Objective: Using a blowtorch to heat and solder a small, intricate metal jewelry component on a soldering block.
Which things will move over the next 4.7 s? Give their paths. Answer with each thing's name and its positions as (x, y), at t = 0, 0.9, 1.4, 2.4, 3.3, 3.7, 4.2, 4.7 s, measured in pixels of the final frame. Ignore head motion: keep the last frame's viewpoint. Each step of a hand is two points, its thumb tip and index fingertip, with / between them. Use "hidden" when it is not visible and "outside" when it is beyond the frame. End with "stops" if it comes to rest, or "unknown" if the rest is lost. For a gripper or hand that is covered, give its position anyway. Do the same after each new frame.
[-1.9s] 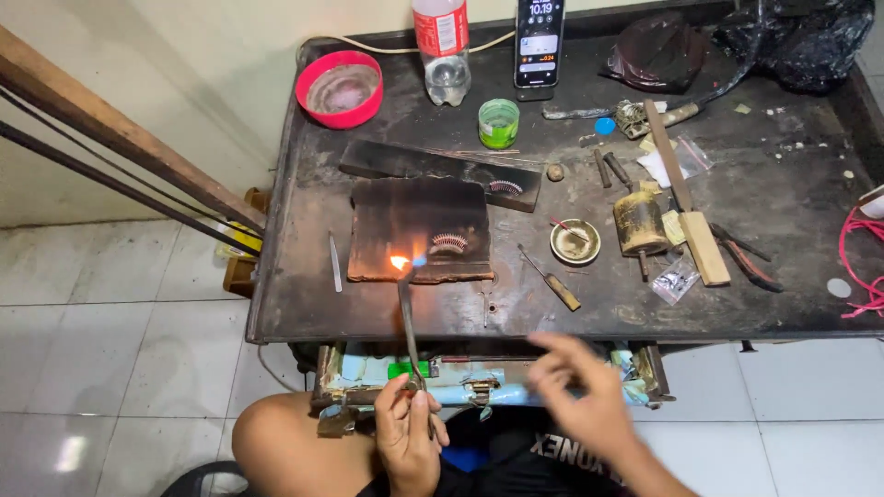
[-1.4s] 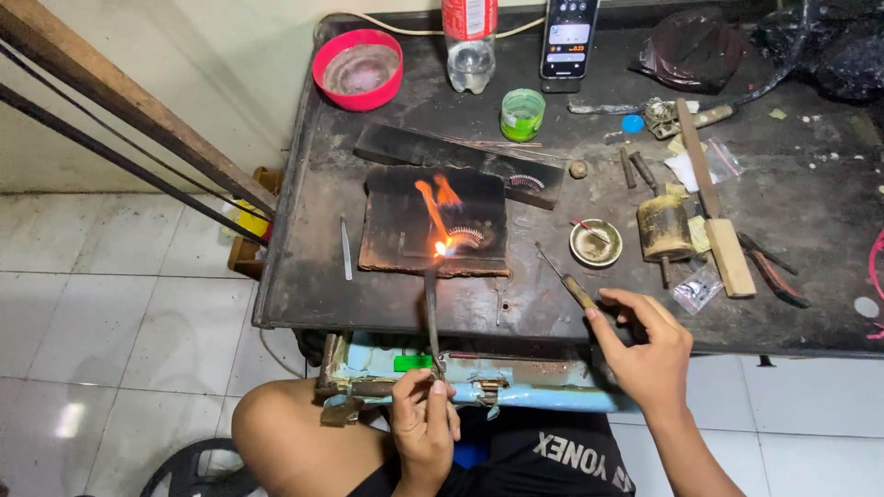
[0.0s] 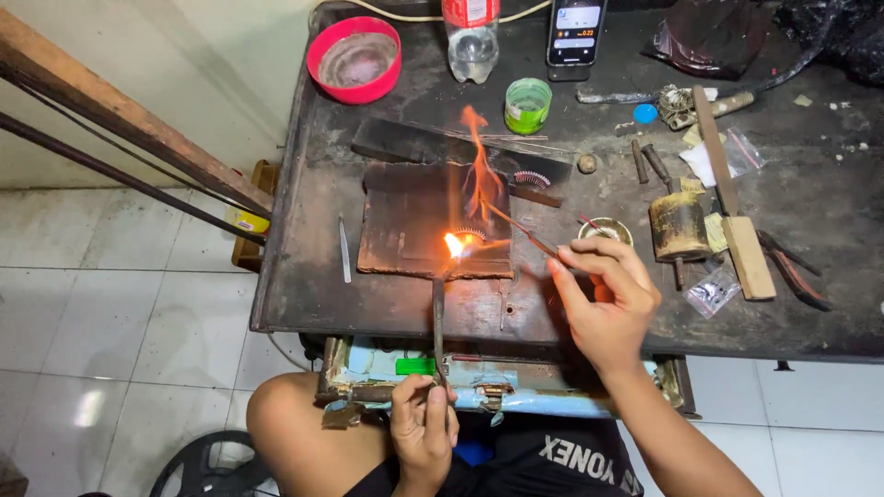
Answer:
right hand: (555, 259)/(564, 255) (565, 262)/(573, 249) stops

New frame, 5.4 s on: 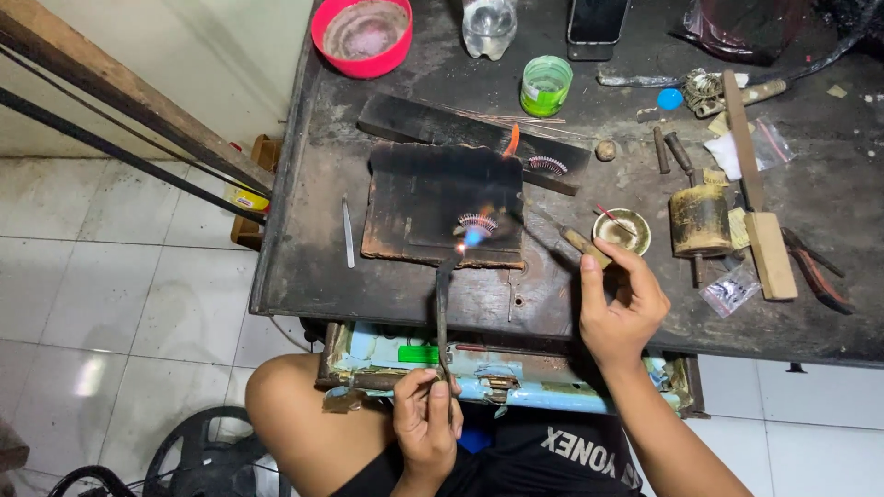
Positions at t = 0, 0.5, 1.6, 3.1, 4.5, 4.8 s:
wooden-handled soldering pick: (566, 233) (563, 230) (557, 234) (552, 240) stops
right hand: (593, 257)/(599, 245) (590, 257)/(599, 245) (585, 258)/(591, 246) (578, 261)/(582, 252) stops

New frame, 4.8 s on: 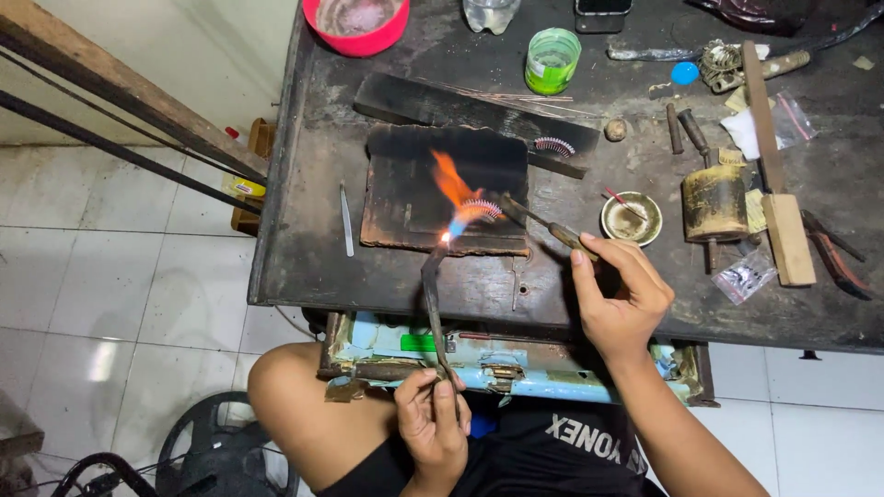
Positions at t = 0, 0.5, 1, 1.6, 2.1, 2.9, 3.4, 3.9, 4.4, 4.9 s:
metal blowtorch with bent nozzle: (435, 323) (453, 332) (451, 326) (434, 325) (432, 325) (447, 323) (447, 322) (441, 329) (445, 326) (449, 323)
left hand: (443, 389)/(436, 377) (459, 402)/(451, 388) (452, 396)/(446, 383) (442, 392)/(434, 380) (439, 390)/(432, 379) (449, 392)/(444, 379) (450, 390)/(444, 376) (447, 399)/(441, 386) (449, 392)/(440, 380) (450, 391)/(444, 376)

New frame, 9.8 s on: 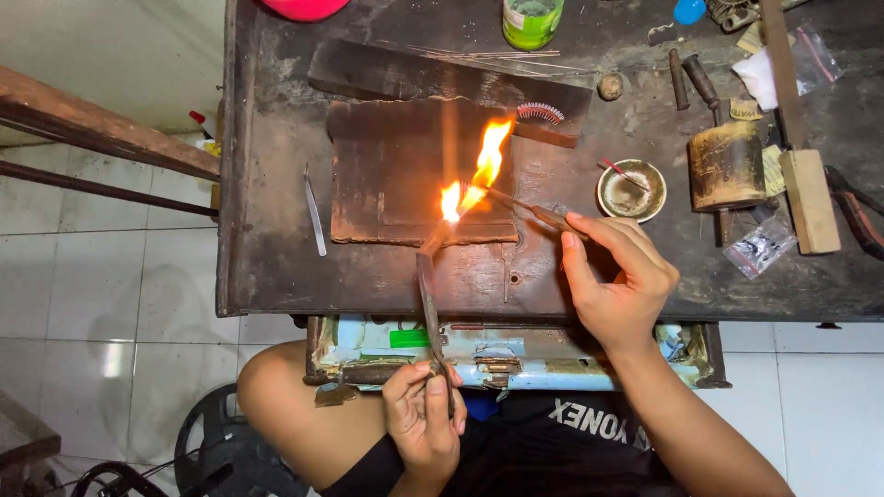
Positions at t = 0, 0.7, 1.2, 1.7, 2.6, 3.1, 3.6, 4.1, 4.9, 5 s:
wooden-handled soldering pick: (539, 213) (536, 214) (542, 211) (544, 212) (547, 213) (542, 205) (519, 204) stops
right hand: (571, 230)/(572, 222) (568, 230)/(569, 222) (575, 229)/(576, 221) (576, 228)/(576, 222) (577, 228)/(578, 222) (582, 226)/(582, 214) (550, 218)/(551, 209) stops

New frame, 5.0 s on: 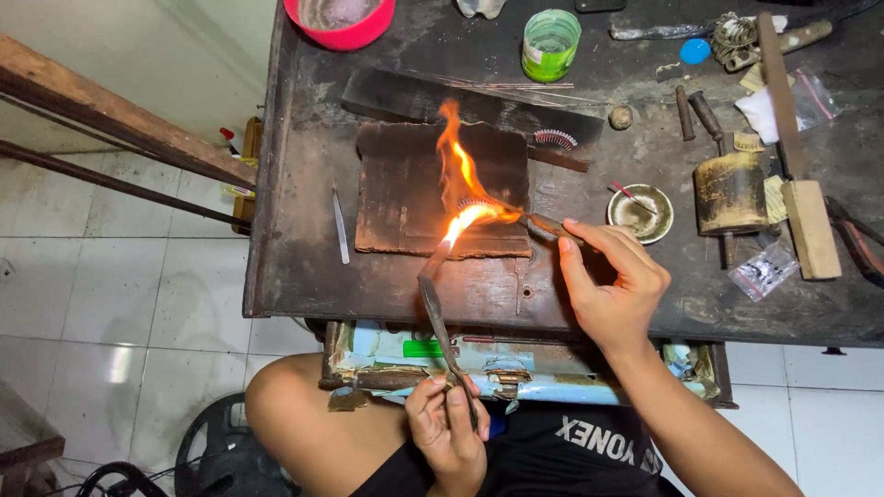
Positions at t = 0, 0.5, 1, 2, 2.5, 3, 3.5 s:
metal blowtorch with bent nozzle: (439, 329) (440, 328) (439, 327) (438, 329) (457, 336) (424, 340) (329, 281)
wooden-handled soldering pick: (537, 222) (537, 220) (539, 222) (540, 217) (552, 217) (555, 217) (571, 222)
left hand: (456, 395)/(444, 385) (454, 395)/(444, 385) (453, 396)/(444, 383) (449, 395)/(441, 382) (469, 404)/(458, 395) (445, 403)/(435, 397) (315, 332)/(314, 317)
right hand: (566, 236)/(567, 228) (566, 235)/(567, 227) (568, 237)/(569, 229) (570, 237)/(573, 230) (584, 237)/(587, 230) (588, 239)/(592, 231) (608, 249)/(610, 241)

